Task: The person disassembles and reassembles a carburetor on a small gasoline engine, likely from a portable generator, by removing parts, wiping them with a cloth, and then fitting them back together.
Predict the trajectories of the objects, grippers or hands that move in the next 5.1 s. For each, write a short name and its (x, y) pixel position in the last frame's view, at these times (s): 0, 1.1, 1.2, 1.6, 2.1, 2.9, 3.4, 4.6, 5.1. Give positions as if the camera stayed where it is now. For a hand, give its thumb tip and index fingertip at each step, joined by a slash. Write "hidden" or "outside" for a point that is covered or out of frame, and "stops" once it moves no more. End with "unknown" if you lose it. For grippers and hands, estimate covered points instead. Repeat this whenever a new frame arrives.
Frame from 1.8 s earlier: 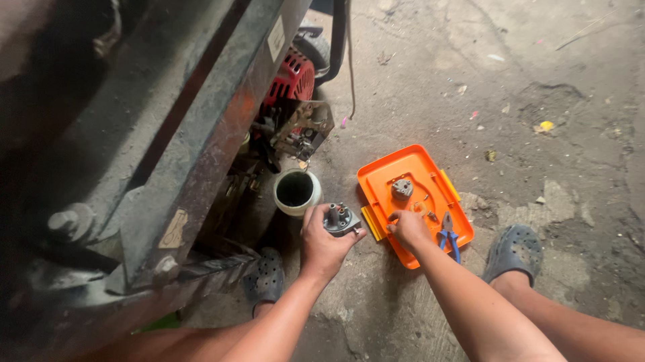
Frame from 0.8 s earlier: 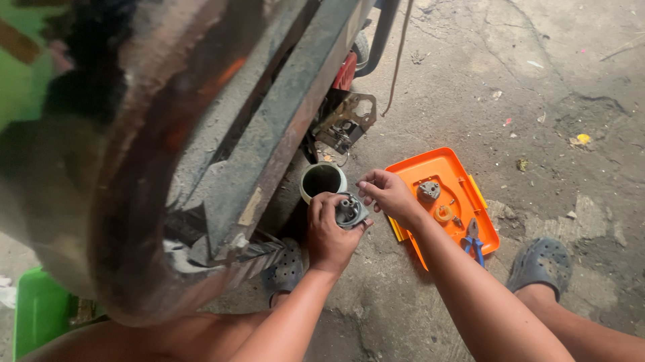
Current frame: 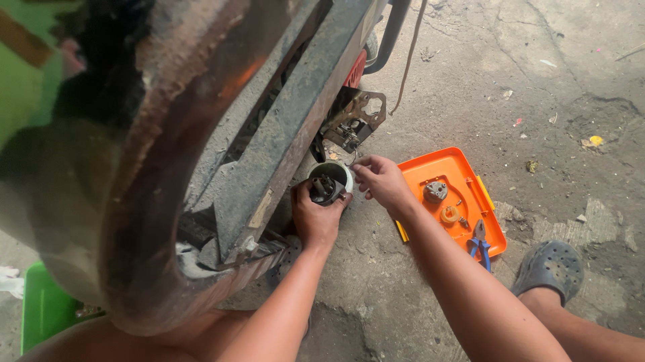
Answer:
left hand: (350, 195)/(318, 183) (334, 185)/(315, 178) (335, 185)/(315, 178) (338, 188)/(313, 176) (341, 189)/(312, 175) (328, 182)/(308, 172) (311, 178)/(311, 184) (310, 160)/(309, 156) (306, 168)/(304, 166)
right hand: (356, 168)/(353, 169) (338, 191)/(338, 189) (338, 195)/(338, 187) (338, 197)/(334, 180) (343, 192)/(329, 176) (332, 199)/(334, 172) (334, 189)/(329, 172) (331, 193)/(335, 175) (332, 196)/(336, 177)

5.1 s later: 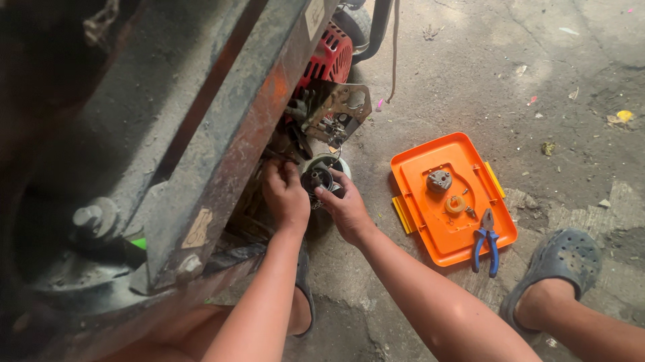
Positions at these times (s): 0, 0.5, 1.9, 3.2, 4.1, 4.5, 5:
metal carburetor body: (321, 182) (327, 179) (315, 174) (325, 176) (333, 163) stops
left hand: (289, 163)/(288, 160) (291, 159)/(286, 159) (289, 164)/(286, 165) (293, 153)/(288, 151) (293, 152)/(287, 149) (292, 151)/(287, 149) (301, 176)/(298, 177)
right hand: (319, 190)/(324, 169) (321, 189)/(335, 165) (301, 189)/(320, 162) (313, 191)/(335, 163) (329, 178)/(324, 152) (330, 181)/(325, 152) (324, 181)/(333, 146)

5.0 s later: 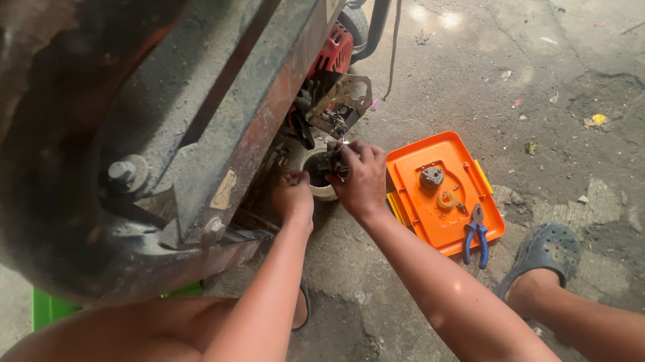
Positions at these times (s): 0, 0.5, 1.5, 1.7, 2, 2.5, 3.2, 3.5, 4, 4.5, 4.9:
metal carburetor body: (340, 161) (341, 178) (378, 286) (390, 323) (393, 324) (373, 304) (327, 259) (335, 268) (389, 316) (371, 274) (367, 296)
multicolored patterned cloth: hidden outside outside outside outside outside hidden hidden (416, 312) outside (429, 352)
left hand: (307, 174)/(303, 174) (319, 190)/(324, 180) (350, 270)/(385, 264) (367, 306)/(392, 289) (377, 312)/(394, 294) (378, 324)/(377, 279) (345, 297)/(333, 234) (348, 312)/(335, 231) (400, 361)/(394, 274) (408, 324)/(365, 240) (410, 352)/(364, 263)
right hand: (330, 177)/(340, 143) (351, 184)/(343, 158) (407, 298)/(402, 225) outside/(397, 287) outside/(404, 293) (461, 301)/(474, 276) outside (551, 119)/outside (455, 320)/(407, 282) outside/(481, 325) outside/(405, 324)

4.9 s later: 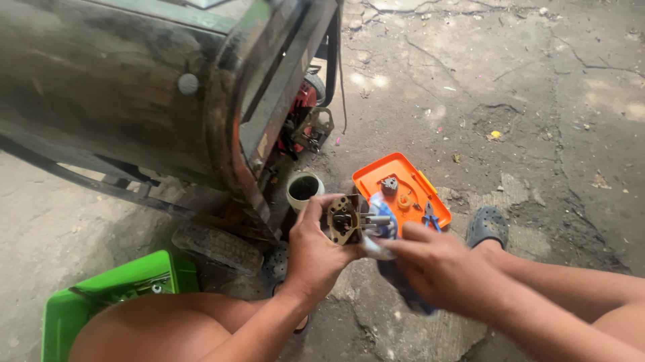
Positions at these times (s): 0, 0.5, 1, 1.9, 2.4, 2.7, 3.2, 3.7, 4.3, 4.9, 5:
metal carburetor body: (349, 219) (324, 196) (314, 198) (356, 201) (364, 201) (361, 204) (359, 204) (370, 195) (392, 205) stops
yellow plastic carburetor float: (404, 202) (404, 202) (404, 202) (404, 202) (404, 193) (402, 193) (407, 188) (415, 140) (407, 177) stops
multicolored patterned cloth: (393, 251) outside (143, 52) stops
left hand: (380, 244)/(344, 202) (342, 204)/(320, 185) (333, 204)/(313, 189) (371, 211)/(349, 190) (374, 210)/(354, 191) (373, 213)/(355, 196) (371, 214)/(352, 197) (381, 205)/(363, 182) (411, 227)/(389, 188) (418, 233)/(389, 188) (418, 231)/(389, 189)
right hand: (401, 265)/(377, 243) (260, 35)/(230, 26) (271, 33)/(263, 22) (415, 212)/(417, 204) (396, 213)/(402, 196) (398, 212)/(402, 199) (406, 206)/(405, 191) (417, 168)/(409, 149) (439, 222)/(411, 182) (442, 225)/(424, 183) (448, 218)/(429, 177)

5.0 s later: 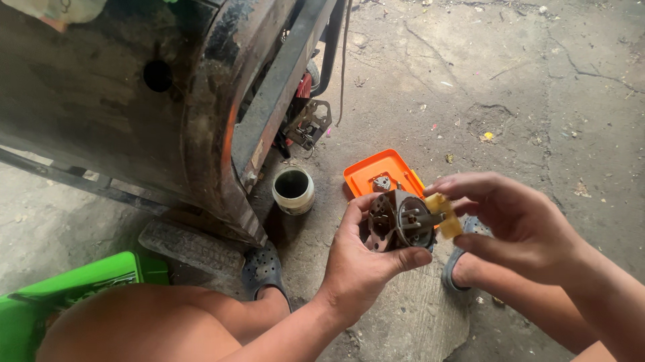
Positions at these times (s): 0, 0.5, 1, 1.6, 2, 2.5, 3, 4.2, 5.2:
metal carburetor body: (399, 222) (398, 222) (397, 221) (377, 228) (376, 228) (383, 227) (385, 226) (369, 218) (354, 187)
yellow plastic carburetor float: (443, 215) (452, 206) (441, 211) (439, 195) (430, 194) (417, 215) (415, 219) (388, 208) (381, 146)
left hand: (428, 255)/(392, 200) (423, 252)/(389, 202) (421, 249)/(388, 202) (399, 246)/(369, 211) (399, 247)/(367, 212) (409, 250)/(378, 208) (411, 252)/(380, 206) (389, 238)/(359, 200) (373, 199)/(341, 174)
right hand: (462, 241)/(444, 193) (473, 226)/(452, 187) (458, 236)/(440, 194) (473, 188)/(428, 185) (458, 197)/(422, 180) (432, 243)/(420, 196) (433, 246)/(423, 202) (419, 208)/(418, 204) (388, 218)/(390, 219)

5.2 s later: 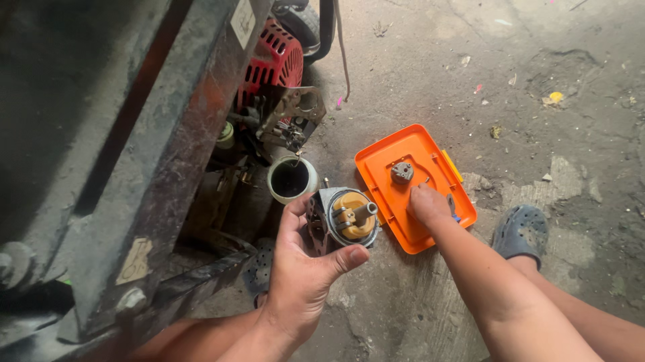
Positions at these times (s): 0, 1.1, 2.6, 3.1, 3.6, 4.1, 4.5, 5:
metal carburetor body: (342, 219) (370, 260) outside outside outside outside outside outside
yellow plastic carburetor float: (353, 215) (385, 254) outside outside outside outside outside outside
small metal float hinge pin: (413, 201) (422, 210) (412, 328) outside outside outside outside outside
left hand: (363, 249)/(328, 192) (399, 306)/(351, 231) outside/(368, 341) outside/(344, 339) outside/(340, 343) outside outside outside/(338, 355)
right hand: (415, 198)/(417, 198) (440, 219)/(429, 215) (437, 348)/(396, 334) outside outside outside outside outside

